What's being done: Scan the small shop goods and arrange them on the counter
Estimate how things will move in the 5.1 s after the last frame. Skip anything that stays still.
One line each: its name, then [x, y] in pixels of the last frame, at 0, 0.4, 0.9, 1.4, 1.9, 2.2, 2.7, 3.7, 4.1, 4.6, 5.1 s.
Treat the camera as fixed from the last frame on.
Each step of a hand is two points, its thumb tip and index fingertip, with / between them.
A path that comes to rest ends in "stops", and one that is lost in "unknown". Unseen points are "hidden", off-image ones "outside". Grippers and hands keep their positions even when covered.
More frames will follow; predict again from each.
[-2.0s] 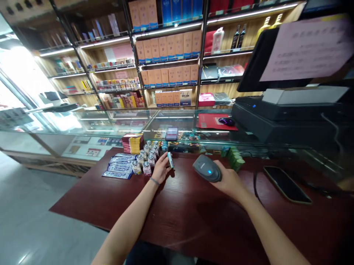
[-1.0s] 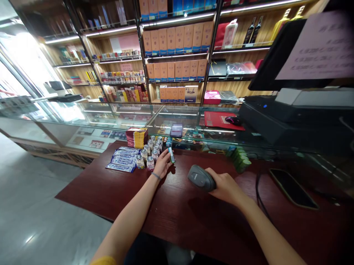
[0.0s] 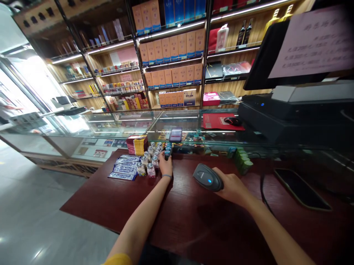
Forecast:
gray barcode scanner: [208, 178] [208, 178] [215, 173] [266, 154] [295, 156] [293, 156] [256, 169] [200, 189] [201, 186] [204, 181] [207, 179]
small blue gum pack: hidden hidden hidden [237, 151] [236, 150] [235, 151] [214, 153] [169, 160] [168, 164] [165, 163] [166, 159]
left hand: [170, 156]/[166, 151] [170, 155]/[165, 149] [173, 155]/[166, 146] [213, 155]/[213, 146] [232, 156]/[235, 146] [232, 155]/[235, 149] [210, 153]/[207, 148] [168, 161]/[167, 152] [167, 159]/[168, 154] [170, 163]/[164, 157] [172, 159]/[163, 152]
right hand: [214, 186]/[209, 176] [215, 186]/[209, 176] [217, 180]/[214, 169] [256, 160]/[260, 154] [279, 158]/[283, 161] [275, 159]/[280, 159] unknown

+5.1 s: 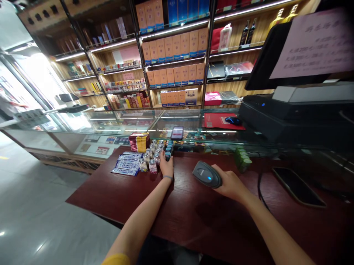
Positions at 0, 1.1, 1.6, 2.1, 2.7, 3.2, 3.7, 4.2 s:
gray barcode scanner: [207, 175] [215, 169] [279, 152] [275, 153] [271, 155] [211, 172] [207, 180] [212, 173]
small green gum pack: hidden hidden [250, 163] [250, 161] [213, 158] [182, 158] stops
left hand: [173, 156]/[165, 149] [177, 160]/[164, 152] [226, 165]/[218, 152] [246, 168]/[248, 159] [210, 158]/[207, 150] [181, 155]/[181, 150] stops
right hand: [212, 183]/[208, 173] [217, 177]/[215, 165] [265, 159]/[272, 152] unknown

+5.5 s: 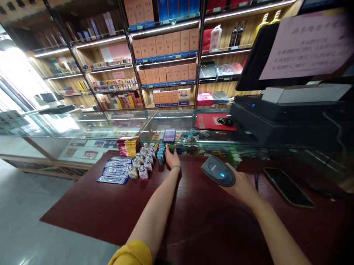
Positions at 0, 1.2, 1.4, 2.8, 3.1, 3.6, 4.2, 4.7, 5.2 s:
gray barcode scanner: [218, 172] [258, 158] [273, 157] [232, 162] [207, 173] [206, 176] [205, 178] [211, 173] [213, 173]
small green gum pack: hidden [239, 163] [239, 163] [181, 159] [171, 161] [171, 158] [171, 160] [171, 153] [172, 151]
left hand: [175, 150]/[170, 146] [198, 157]/[188, 148] [218, 164]/[213, 153] [182, 159]/[178, 150] [170, 159]/[171, 154] [170, 158]/[171, 155] [170, 159]/[171, 157] [174, 156]/[170, 151] [174, 153]/[170, 151]
right hand: [219, 180]/[219, 173] [248, 165]/[252, 157] [262, 165]/[266, 157] [230, 170]/[233, 158] [210, 183]/[207, 167] unknown

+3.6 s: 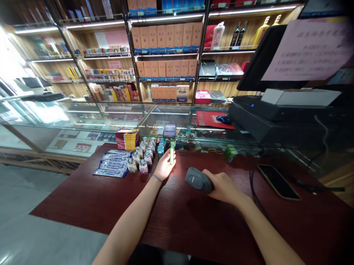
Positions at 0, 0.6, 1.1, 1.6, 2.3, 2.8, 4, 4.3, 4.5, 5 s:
gray barcode scanner: [207, 170] [206, 173] [212, 168] [214, 168] [215, 168] [217, 164] [281, 156] [275, 155] [269, 154] [217, 161]
small green gum pack: [172, 153] [172, 155] [172, 148] [172, 146] [172, 144] [173, 146] [173, 146] [173, 146] [173, 146] hidden
small green gum pack: hidden hidden hidden hidden [236, 155] [236, 155] [236, 153] [234, 156] [220, 153] [177, 160]
left hand: [170, 153]/[172, 150] [171, 153]/[172, 151] [174, 151]/[170, 146] [174, 148]/[170, 146] [175, 147]/[170, 142] [179, 153]/[169, 143] [233, 159]/[236, 151] [232, 159]/[235, 155] [218, 154]/[215, 149] [176, 155]/[173, 149]

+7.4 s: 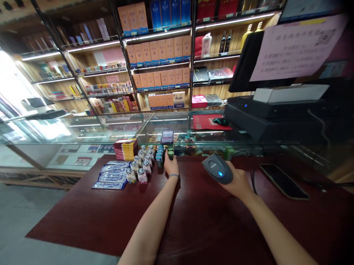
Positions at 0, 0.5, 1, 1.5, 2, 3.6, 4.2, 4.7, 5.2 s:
gray barcode scanner: [217, 169] [220, 169] [230, 163] [272, 153] [276, 154] [199, 185] [204, 178] [206, 176] [208, 175]
small green gum pack: hidden hidden hidden [234, 152] [231, 154] [172, 162] [169, 160] [171, 160] [169, 157]
left hand: [176, 155]/[170, 149] [177, 155]/[168, 149] [177, 154]/[169, 147] [223, 158]/[220, 146] [229, 161]/[232, 151] [171, 160]/[171, 155] [172, 162]/[168, 156] [175, 163]/[167, 155] [174, 159]/[166, 151]
right hand: [219, 176]/[219, 166] [220, 175]/[221, 165] [225, 169]/[231, 160] [261, 157]/[272, 153] [266, 157]/[277, 153] [208, 193]/[203, 184] [211, 185]/[206, 175] unknown

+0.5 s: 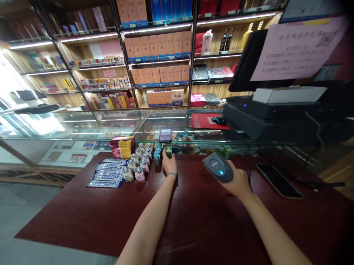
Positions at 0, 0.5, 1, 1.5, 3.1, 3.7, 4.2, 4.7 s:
gray barcode scanner: [218, 168] [228, 162] [270, 153] [274, 154] [197, 184] [203, 177] [204, 175] [206, 174]
small green gum pack: hidden hidden [232, 152] [229, 154] [170, 160] [167, 159] [169, 159] [168, 155]
left hand: [175, 153]/[166, 147] [176, 153]/[168, 146] [221, 158]/[219, 145] [227, 160]/[230, 150] [169, 159]/[170, 154] [171, 161]/[166, 154] [173, 161]/[165, 153] [172, 157]/[165, 149]
right hand: [218, 174]/[219, 164] [224, 168]/[229, 160] [259, 157]/[270, 154] [264, 158]/[274, 153] [206, 192]/[201, 183] [209, 184]/[204, 174] unknown

